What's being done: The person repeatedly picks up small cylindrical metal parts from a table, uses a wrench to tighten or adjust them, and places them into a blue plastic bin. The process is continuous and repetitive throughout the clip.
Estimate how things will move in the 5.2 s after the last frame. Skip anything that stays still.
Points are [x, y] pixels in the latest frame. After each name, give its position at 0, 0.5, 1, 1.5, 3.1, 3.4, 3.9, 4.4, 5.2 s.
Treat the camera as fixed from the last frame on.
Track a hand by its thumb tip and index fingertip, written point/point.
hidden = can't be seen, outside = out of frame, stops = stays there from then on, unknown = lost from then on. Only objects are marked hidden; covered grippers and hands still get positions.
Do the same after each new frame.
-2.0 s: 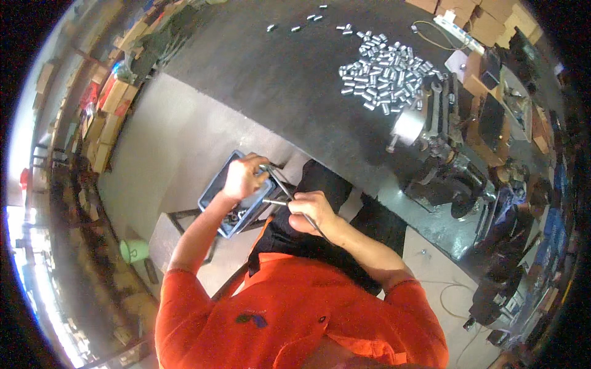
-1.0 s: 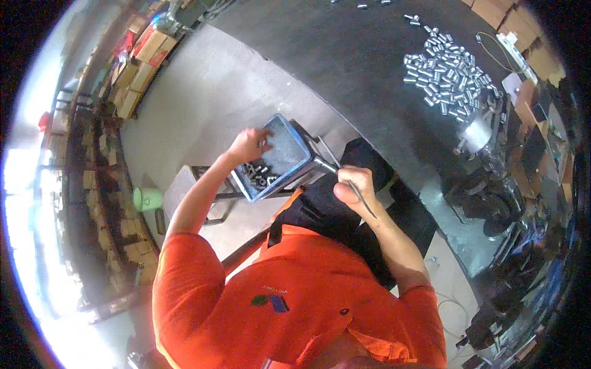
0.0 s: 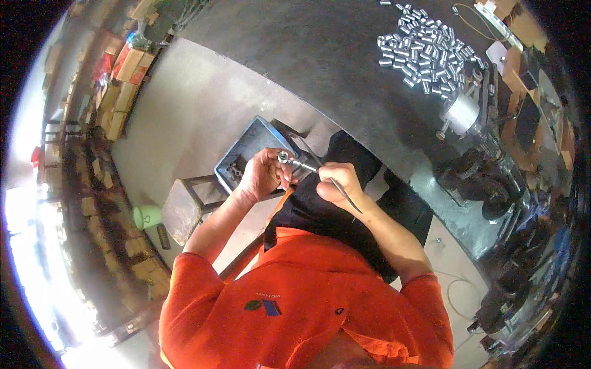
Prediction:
small cylindrical metal part: [284, 158] [292, 162] [271, 144] [292, 161] hidden hidden hidden hidden hidden
small cylindrical metal part: hidden hidden hidden hidden [262, 180] [260, 164] [281, 153] [298, 165] [284, 150]
left hand: [276, 152]/[291, 158] [295, 163]/[300, 160] [276, 150]/[276, 140] [292, 166]/[297, 154] [260, 185]/[264, 177] [263, 168]/[265, 165] [270, 141]/[287, 154] [298, 158]/[301, 159] [285, 157]/[287, 145]

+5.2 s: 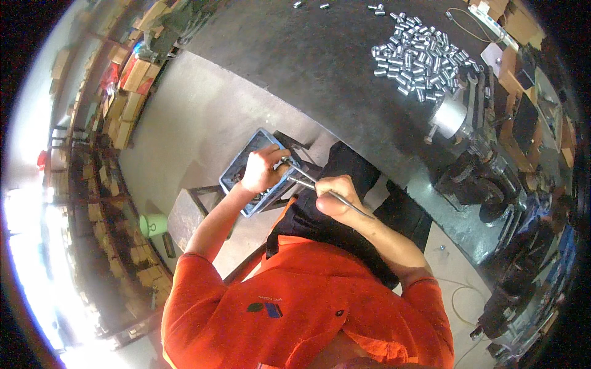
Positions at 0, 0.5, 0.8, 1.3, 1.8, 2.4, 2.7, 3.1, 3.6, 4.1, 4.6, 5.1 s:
thin metal file and plug gauge held together: [325, 189] [320, 184] [320, 181] [325, 184] [327, 182] [325, 181] [324, 182] [326, 181] [326, 180] [328, 175] [326, 188] [319, 189]
small cylindrical metal part: [285, 161] [278, 129] [372, 54] hidden hidden hidden hidden hidden hidden hidden hidden hidden
small cylindrical metal part: hidden hidden hidden hidden hidden [269, 181] [275, 168] [287, 167] [298, 164] [287, 152] [278, 153] [291, 153]
left hand: [286, 167]/[288, 155] [291, 136]/[285, 127] [377, 67]/[374, 54] [284, 108]/[285, 105] [272, 190]/[272, 185] [270, 186]/[267, 183] [270, 161]/[274, 161] [282, 159]/[288, 168] [298, 162]/[300, 159] [290, 158]/[293, 152] [279, 160]/[282, 147] [295, 160]/[297, 148]
right hand: [315, 203]/[330, 200] [313, 202]/[324, 198] [317, 195]/[328, 197] [317, 195]/[329, 193] [324, 192]/[334, 191] [321, 192]/[332, 191] [316, 195]/[331, 192] [318, 193]/[330, 191] [317, 191]/[328, 189] [323, 181]/[331, 188] [317, 205]/[332, 200] [311, 206]/[321, 200]

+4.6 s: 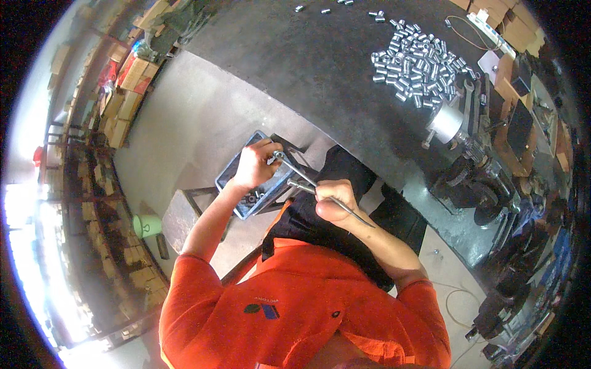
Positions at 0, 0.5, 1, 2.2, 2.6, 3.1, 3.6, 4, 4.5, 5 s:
small cylindrical metal part: [276, 156] [288, 156] [367, 65] hidden hidden hidden hidden hidden hidden hidden
small cylindrical metal part: hidden hidden hidden [256, 176] [286, 171] [292, 175] [299, 175] [274, 158] [300, 171] [350, 99]
left hand: [276, 163]/[280, 150] [293, 163]/[295, 151] [363, 72]/[356, 63] [260, 180]/[257, 179] [286, 179]/[288, 168] [293, 183]/[297, 171] [298, 173]/[301, 170] [277, 164]/[279, 154] [298, 176]/[303, 164] [354, 107]/[350, 94]
right hand: [314, 208]/[329, 204] [309, 208]/[319, 203] [317, 195]/[327, 195] [313, 199]/[329, 197] [316, 197]/[328, 195] [316, 197]/[326, 195] [317, 195]/[328, 193] [315, 207]/[330, 203] [309, 202]/[320, 199] [316, 195]/[328, 195]

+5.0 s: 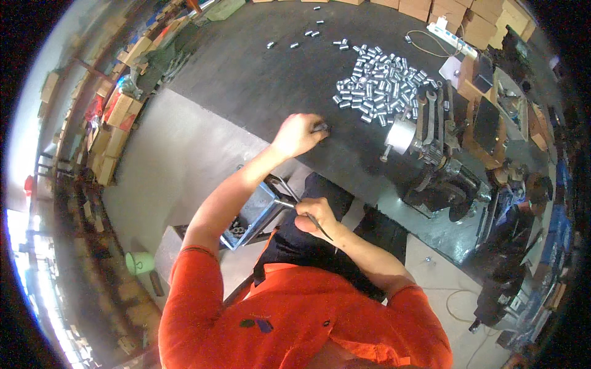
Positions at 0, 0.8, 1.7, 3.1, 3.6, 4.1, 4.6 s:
small cylindrical metal part: hidden hidden [263, 205] [259, 189] [265, 166] [341, 82] hidden
left hand: [324, 135]/[320, 123] [246, 176]/[248, 168] [253, 201]/[264, 200] [263, 195]/[264, 185] [273, 172]/[271, 162] [335, 81]/[329, 71] [225, 218]/[227, 210]

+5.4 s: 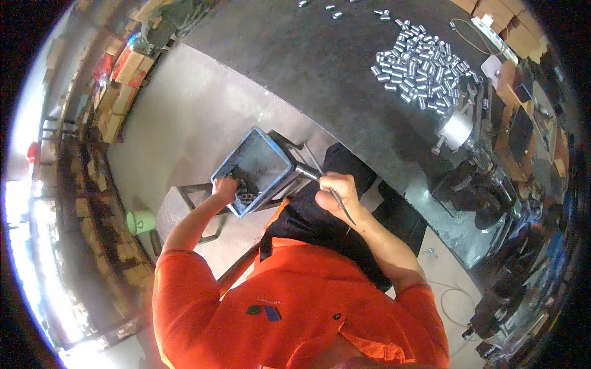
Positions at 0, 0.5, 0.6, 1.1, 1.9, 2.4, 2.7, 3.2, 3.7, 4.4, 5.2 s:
thin metal file and plug gauge held together: [327, 184] [324, 183] [325, 185] [326, 182] [329, 184] [322, 189] [317, 193] [326, 183] stops
small cylindrical metal part: hidden hidden [259, 171] [288, 163] [270, 150] [286, 167] [274, 146] hidden hidden hidden hidden
small cylindrical metal part: hidden hidden hidden hidden hidden hidden hidden hidden hidden [263, 169] [292, 169]
left hand: [230, 193]/[231, 190] [240, 180]/[238, 179] [255, 172]/[255, 172] [280, 157]/[289, 162] [277, 156]/[277, 148] [291, 173]/[294, 160] [282, 149]/[283, 139] [380, 49]/[374, 32] [236, 181]/[234, 175] [260, 168]/[262, 168] [296, 175]/[297, 169]
right hand: [316, 196]/[330, 194] [315, 196]/[328, 194] [314, 196]/[327, 194] [317, 195]/[329, 193] [323, 198]/[336, 196] [311, 205]/[324, 202] [309, 211]/[322, 206] [320, 193]/[330, 195] [319, 196]/[331, 195] [315, 199]/[329, 197] [315, 194]/[325, 195]

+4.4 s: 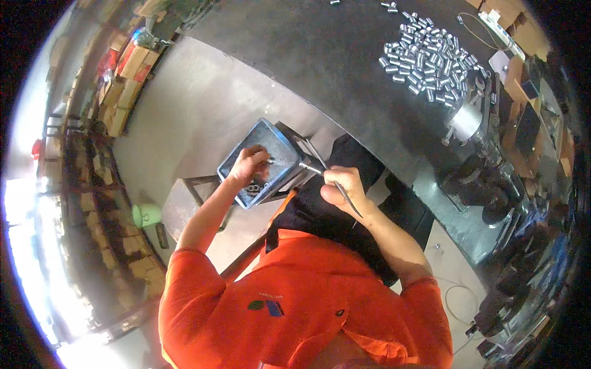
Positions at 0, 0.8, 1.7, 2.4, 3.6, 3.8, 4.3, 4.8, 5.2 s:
small cylindrical metal part: [270, 161] [298, 160] [297, 151] hidden hidden hidden hidden hidden hidden
small cylindrical metal part: hidden hidden hidden hidden [272, 164] [292, 164] [304, 167] [278, 146] [292, 159]
left hand: [267, 160]/[268, 160] [302, 166]/[304, 161] [303, 153]/[307, 142] [362, 46]/[359, 30] [271, 166]/[271, 162] [291, 172]/[292, 160] [302, 168]/[305, 166] [279, 150]/[282, 140] [293, 167]/[299, 154]

